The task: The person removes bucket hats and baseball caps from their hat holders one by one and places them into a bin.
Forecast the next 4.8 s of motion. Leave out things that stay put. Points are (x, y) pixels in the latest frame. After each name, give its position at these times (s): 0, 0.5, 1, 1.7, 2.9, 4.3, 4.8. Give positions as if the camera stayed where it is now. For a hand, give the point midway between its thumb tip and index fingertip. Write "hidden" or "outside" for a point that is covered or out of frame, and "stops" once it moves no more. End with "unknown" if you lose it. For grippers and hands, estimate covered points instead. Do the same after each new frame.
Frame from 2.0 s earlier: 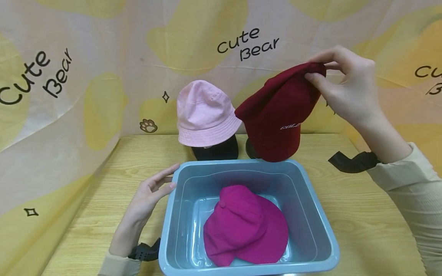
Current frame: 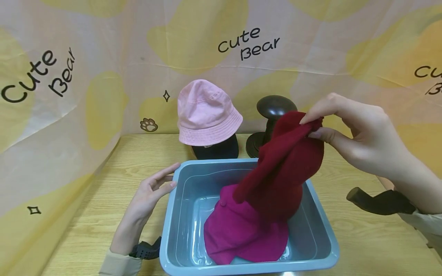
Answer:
dark red baseball cap: hidden hidden (285, 201) (280, 212) (262, 226) (249, 228) (246, 227)

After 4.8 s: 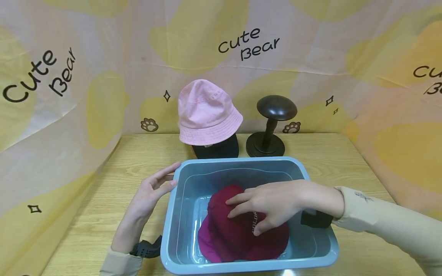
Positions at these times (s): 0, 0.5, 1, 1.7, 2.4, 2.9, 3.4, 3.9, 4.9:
right hand: (239, 227) (235, 231) (229, 230) (224, 212) (224, 186) (224, 168) (222, 154) (217, 140) (220, 113)

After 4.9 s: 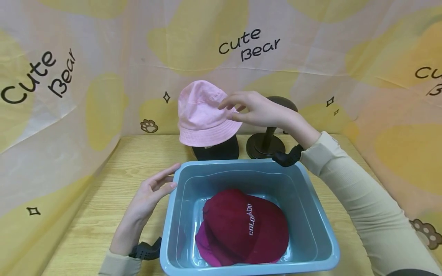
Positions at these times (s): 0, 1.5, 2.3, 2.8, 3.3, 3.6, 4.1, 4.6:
right hand: (220, 114) (212, 93) (209, 93) (213, 93) (214, 88) (216, 83) (219, 77) (225, 79)

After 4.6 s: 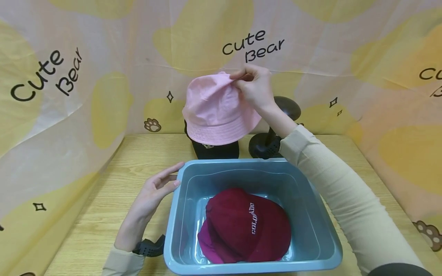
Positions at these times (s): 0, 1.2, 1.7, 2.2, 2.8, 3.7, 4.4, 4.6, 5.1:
light pink bucket hat: (220, 109) (227, 123) (232, 147) (235, 164) (238, 186) (243, 202) (248, 204) (248, 206) (246, 211)
right hand: (231, 79) (240, 88) (246, 97) (251, 113) (253, 137) (251, 151) (258, 163) (260, 166) (257, 178)

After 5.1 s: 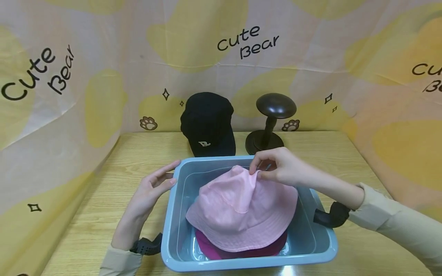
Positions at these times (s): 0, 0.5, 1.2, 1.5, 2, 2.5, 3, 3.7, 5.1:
light pink bucket hat: (242, 209) (240, 214) (239, 217) stops
right hand: (253, 176) (245, 188) (236, 201) (234, 207) (236, 211) (236, 206) (237, 195) (233, 183) (214, 142)

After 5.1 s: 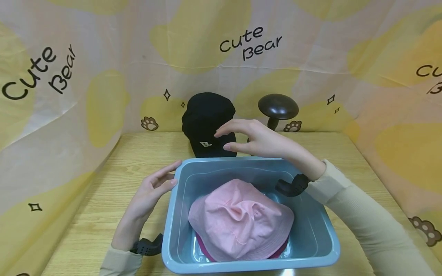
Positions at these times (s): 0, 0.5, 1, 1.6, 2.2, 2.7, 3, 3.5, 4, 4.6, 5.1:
right hand: (217, 143) (211, 133) (205, 124) (197, 114) (192, 109) (189, 110) (190, 112) (193, 114) (197, 114) (201, 109) (203, 103)

